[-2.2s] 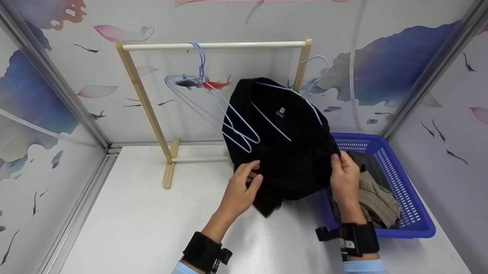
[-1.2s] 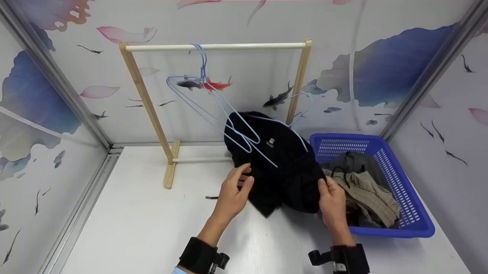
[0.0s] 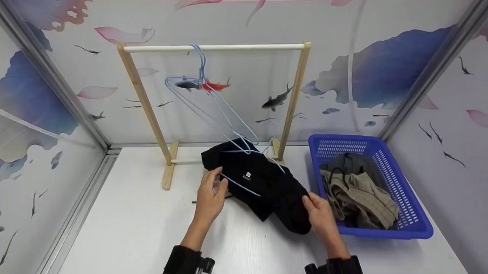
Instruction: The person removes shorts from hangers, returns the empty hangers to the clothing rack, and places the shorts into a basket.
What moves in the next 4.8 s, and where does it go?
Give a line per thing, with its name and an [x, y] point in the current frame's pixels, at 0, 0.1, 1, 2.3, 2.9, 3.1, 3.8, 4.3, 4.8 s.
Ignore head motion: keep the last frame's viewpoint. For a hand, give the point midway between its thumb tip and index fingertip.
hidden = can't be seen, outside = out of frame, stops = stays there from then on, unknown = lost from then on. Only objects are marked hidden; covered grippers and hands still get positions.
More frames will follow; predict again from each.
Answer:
black shorts: [260, 184] [257, 186] [243, 200] [240, 202] [243, 201] [244, 200] [242, 192] stops
light blue wire hanger: [253, 169] [251, 172] [235, 198] [233, 203] [237, 200] [239, 199] [240, 184] stops
left hand: [229, 174] [227, 174] [209, 181] [202, 191] [204, 186] [206, 184] [209, 172] [205, 176] [202, 175]
right hand: [304, 199] [302, 200] [296, 211] [292, 205] [287, 197] [281, 196] [281, 178] [283, 182] [284, 184]

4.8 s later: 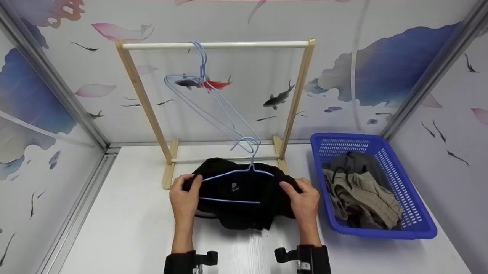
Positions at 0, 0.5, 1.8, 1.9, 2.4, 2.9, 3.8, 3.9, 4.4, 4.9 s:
left hand: [203, 176] [202, 175] [200, 174] [199, 174] [196, 175] [195, 176] [195, 177] [194, 178] stops
right hand: [287, 184] [289, 184] [293, 188] [292, 187] [293, 187] [294, 186] [296, 188] [296, 188] [292, 190] [289, 190]

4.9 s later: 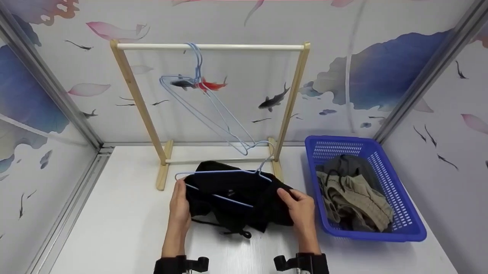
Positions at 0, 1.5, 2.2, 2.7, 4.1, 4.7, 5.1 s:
light blue wire hanger: [238, 186] [235, 189] [233, 192] [231, 193] [226, 190] [224, 190] [219, 191]
left hand: [185, 179] [233, 175] [244, 180] [240, 184] [230, 181] [227, 180] [223, 179]
right hand: [282, 192] [278, 191] [278, 196] [280, 191] [297, 189] [299, 191] [301, 191]

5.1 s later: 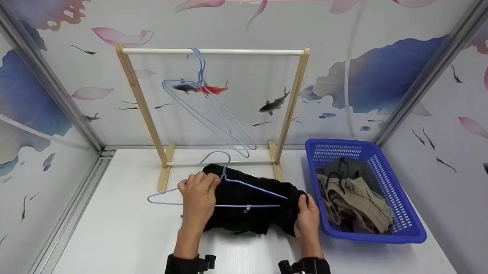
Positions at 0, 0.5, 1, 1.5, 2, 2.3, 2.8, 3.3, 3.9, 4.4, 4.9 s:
light blue wire hanger: [221, 193] [217, 195] [215, 190] [218, 190] [225, 191] [227, 191] [233, 193] [239, 193] [245, 187] [257, 174] [265, 160]
left hand: [224, 181] [220, 180] [217, 180] [221, 182] [228, 183] [231, 183] [239, 186] [243, 183] [233, 177] [225, 179] [222, 180]
right hand: [302, 193] [306, 194] [306, 194] [302, 198] [294, 190] [286, 190] [280, 196] [285, 199] [292, 198] [298, 194] [302, 188]

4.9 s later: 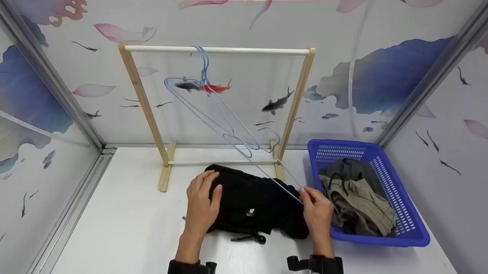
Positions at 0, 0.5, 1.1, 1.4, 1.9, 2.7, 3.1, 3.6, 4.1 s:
light blue wire hanger: [267, 161] [272, 147] [274, 124] [276, 110] [275, 101] [268, 103] [266, 104] [267, 104] [273, 104]
right hand: [304, 189] [307, 175] [307, 156] [307, 146] [307, 138] [301, 133] [299, 136] [308, 150] [313, 168]

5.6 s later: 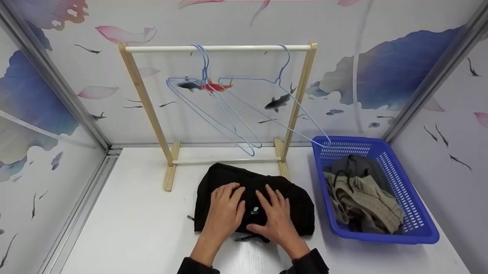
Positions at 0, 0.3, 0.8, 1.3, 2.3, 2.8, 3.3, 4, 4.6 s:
black shorts: [252, 201] [252, 201] [251, 200] [251, 200] [260, 202] [265, 194] [279, 188] [300, 182] [326, 175]
left hand: [248, 194] [247, 194] [245, 195] [242, 195] [237, 195] [242, 195] [245, 195] stops
right hand: [256, 208] [251, 209] [248, 209] [250, 208] [276, 204] [289, 199] [305, 192] [327, 189] [359, 183]

